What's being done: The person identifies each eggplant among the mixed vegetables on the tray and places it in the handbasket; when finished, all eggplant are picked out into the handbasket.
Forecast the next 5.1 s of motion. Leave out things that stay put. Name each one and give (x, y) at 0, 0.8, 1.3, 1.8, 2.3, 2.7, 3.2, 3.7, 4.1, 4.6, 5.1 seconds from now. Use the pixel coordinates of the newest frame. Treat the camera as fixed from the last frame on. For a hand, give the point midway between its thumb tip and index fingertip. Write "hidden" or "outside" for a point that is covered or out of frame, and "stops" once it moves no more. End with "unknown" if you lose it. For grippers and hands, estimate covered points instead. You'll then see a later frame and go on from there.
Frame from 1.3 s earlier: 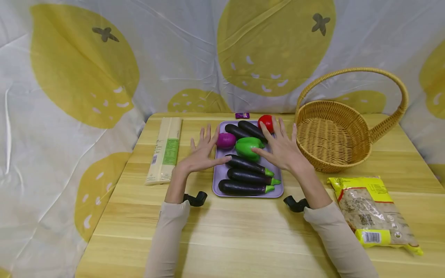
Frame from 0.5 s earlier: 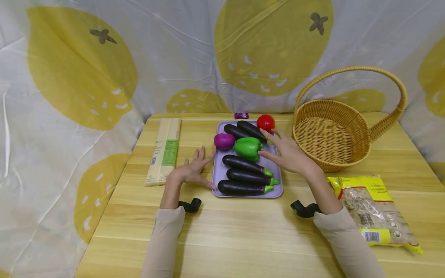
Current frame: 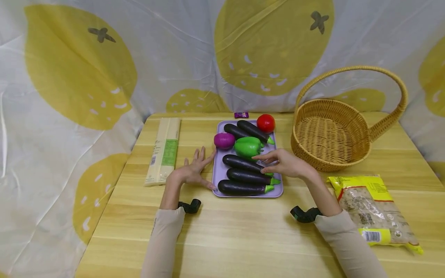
dark purple eggplant: (244, 164) (244, 164) (250, 163) (281, 137) (318, 122) (326, 125) (327, 120) (323, 119) (322, 120) (322, 121) (324, 130)
right hand: (253, 166) (249, 166) (257, 162) (287, 136) (325, 118) (331, 122) (332, 118) (329, 117) (324, 121) (322, 121) (313, 117)

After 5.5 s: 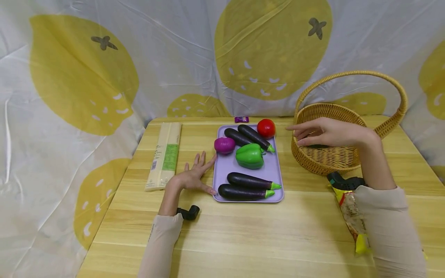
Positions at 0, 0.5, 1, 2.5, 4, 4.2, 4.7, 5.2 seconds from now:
dark purple eggplant: (250, 181) (250, 181) (250, 181) (249, 181) (311, 129) (319, 129) (324, 122) (324, 120)
right hand: (288, 138) (251, 169) (242, 178) (237, 179) (300, 124) (308, 124) (318, 120) (318, 118)

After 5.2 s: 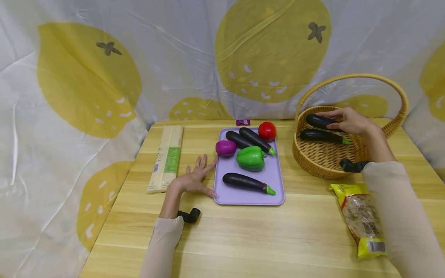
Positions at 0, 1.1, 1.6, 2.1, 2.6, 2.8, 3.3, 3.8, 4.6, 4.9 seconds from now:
dark purple eggplant: (325, 123) (320, 127) (316, 128) stops
right hand: (319, 120) (314, 126) (313, 120) (294, 133) (249, 124) (242, 125) (239, 129) (238, 131) (236, 127) (240, 124)

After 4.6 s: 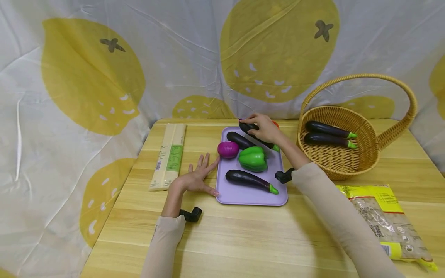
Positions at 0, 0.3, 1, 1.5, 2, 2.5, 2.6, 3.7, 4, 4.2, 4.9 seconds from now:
dark purple eggplant: (257, 134) (262, 131) (306, 136) (338, 136) (335, 133) (335, 144) (335, 145) (332, 144) (330, 145) (330, 145) (329, 151)
right hand: (240, 126) (243, 123) (283, 128) (314, 129) (314, 126) (314, 139) (313, 140) (309, 142) stops

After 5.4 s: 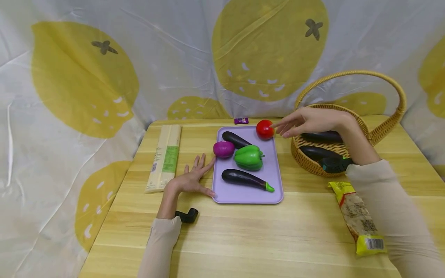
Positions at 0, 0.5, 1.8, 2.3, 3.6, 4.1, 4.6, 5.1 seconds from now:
dark purple eggplant: (238, 141) (238, 141) (239, 141) (249, 129) (319, 134) (322, 138) (321, 140) (319, 142)
right hand: (274, 132) (237, 126) (229, 136) (239, 123) (310, 128) (310, 134) (310, 137) (309, 138)

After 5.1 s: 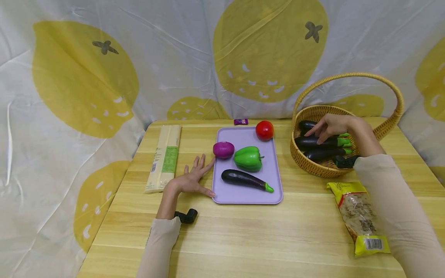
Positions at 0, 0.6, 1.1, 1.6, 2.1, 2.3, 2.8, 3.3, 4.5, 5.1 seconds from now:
dark purple eggplant: (245, 178) (245, 178) (245, 178) (245, 178) (244, 178) (244, 179) (245, 183) (252, 181) (326, 126) (325, 129)
right hand: (308, 139) (303, 134) (258, 151) (235, 174) (228, 175) (228, 176) (229, 182) (235, 181) (315, 122) (314, 122)

